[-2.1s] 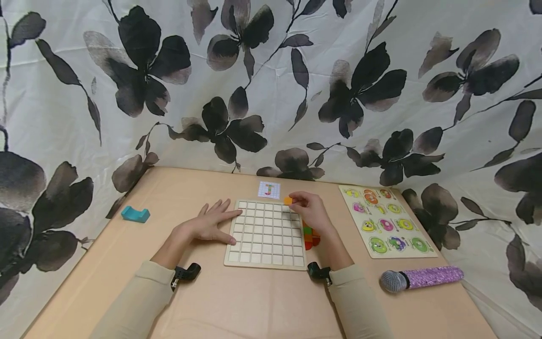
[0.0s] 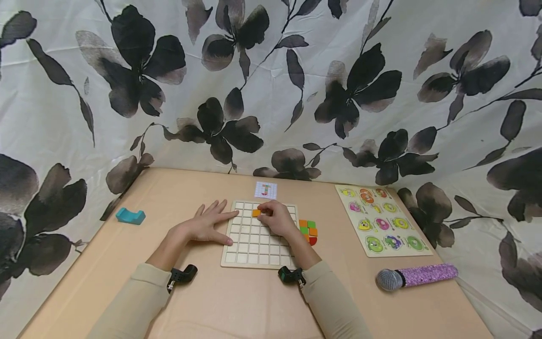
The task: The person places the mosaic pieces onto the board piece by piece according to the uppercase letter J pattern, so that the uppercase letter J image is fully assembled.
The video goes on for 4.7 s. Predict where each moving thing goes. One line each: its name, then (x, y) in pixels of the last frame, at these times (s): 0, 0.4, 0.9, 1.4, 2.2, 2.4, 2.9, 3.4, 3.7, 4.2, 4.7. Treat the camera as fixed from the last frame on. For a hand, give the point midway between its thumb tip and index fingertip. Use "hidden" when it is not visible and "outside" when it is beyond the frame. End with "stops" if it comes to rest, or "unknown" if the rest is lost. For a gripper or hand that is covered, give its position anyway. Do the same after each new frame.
right hand: (255, 214) (255, 213) (255, 213) (261, 207) (292, 201) (298, 204) (306, 212) (308, 222) stops

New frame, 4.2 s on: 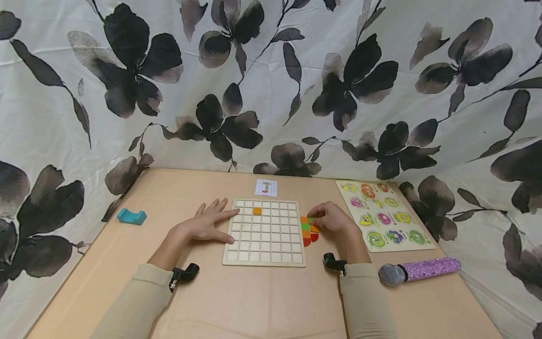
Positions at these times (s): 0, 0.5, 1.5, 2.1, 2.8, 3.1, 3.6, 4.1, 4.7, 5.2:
green square mosaic tile: (311, 220) (312, 218) (308, 209) (295, 204) (283, 200) (280, 197) (272, 200) (267, 208) stops
right hand: (308, 221) (309, 219) (308, 208) (295, 203) (283, 201) (280, 198) (272, 201) (266, 208) stops

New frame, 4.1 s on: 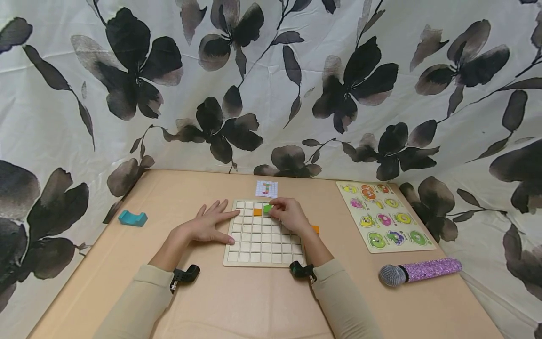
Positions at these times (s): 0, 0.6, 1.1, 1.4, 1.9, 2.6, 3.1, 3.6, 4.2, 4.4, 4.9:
right hand: (266, 209) (265, 212) (265, 213) (265, 213) (265, 213) (278, 202) (292, 202) (298, 207) (300, 215) (300, 218) (300, 220)

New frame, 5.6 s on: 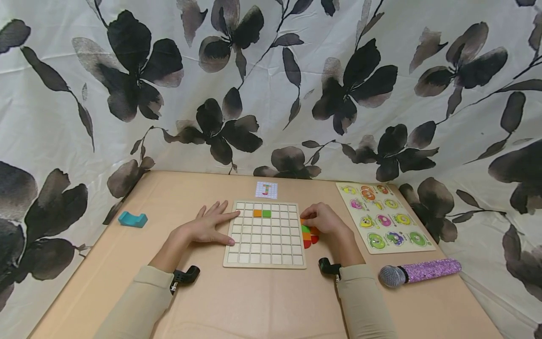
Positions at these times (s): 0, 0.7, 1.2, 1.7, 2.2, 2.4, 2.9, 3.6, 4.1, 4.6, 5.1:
orange square mosaic tile: (303, 222) (303, 222) (303, 222) (304, 221) (304, 218) (300, 213) (295, 209) (287, 209) (282, 208) (277, 212) (276, 213)
right hand: (300, 221) (300, 222) (300, 223) (300, 222) (302, 215) (299, 212) (294, 209) (286, 209) (282, 209) (277, 211) (276, 213)

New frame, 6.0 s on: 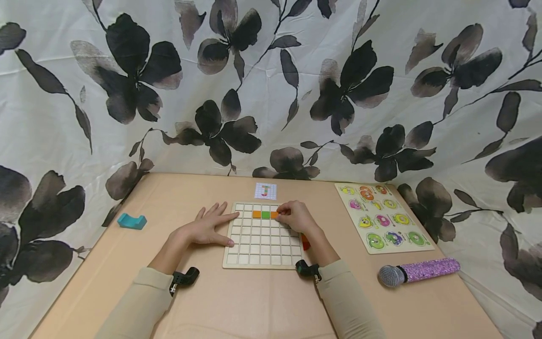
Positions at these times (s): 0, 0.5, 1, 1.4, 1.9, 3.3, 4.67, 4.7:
right hand: (274, 216) (274, 216) (274, 209) (280, 205) (291, 205) (307, 221) (310, 232) (310, 232)

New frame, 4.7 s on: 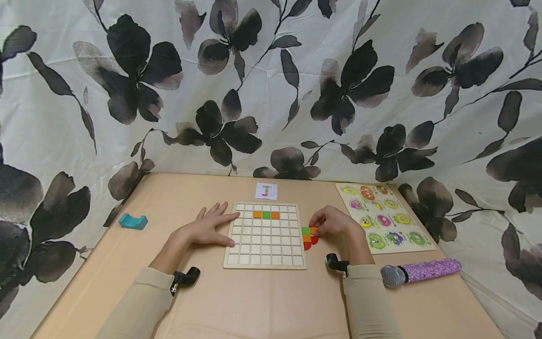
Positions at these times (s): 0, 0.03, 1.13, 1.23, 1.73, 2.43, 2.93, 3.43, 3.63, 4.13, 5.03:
orange square mosaic tile: (313, 231) (313, 231) (310, 215) (308, 214) (300, 210) (285, 213) (273, 213) (270, 215) (268, 216) (267, 220) (267, 222)
right hand: (311, 232) (311, 232) (308, 215) (306, 214) (299, 211) (284, 215) (273, 216) (269, 217) (267, 219) (266, 222) (266, 225)

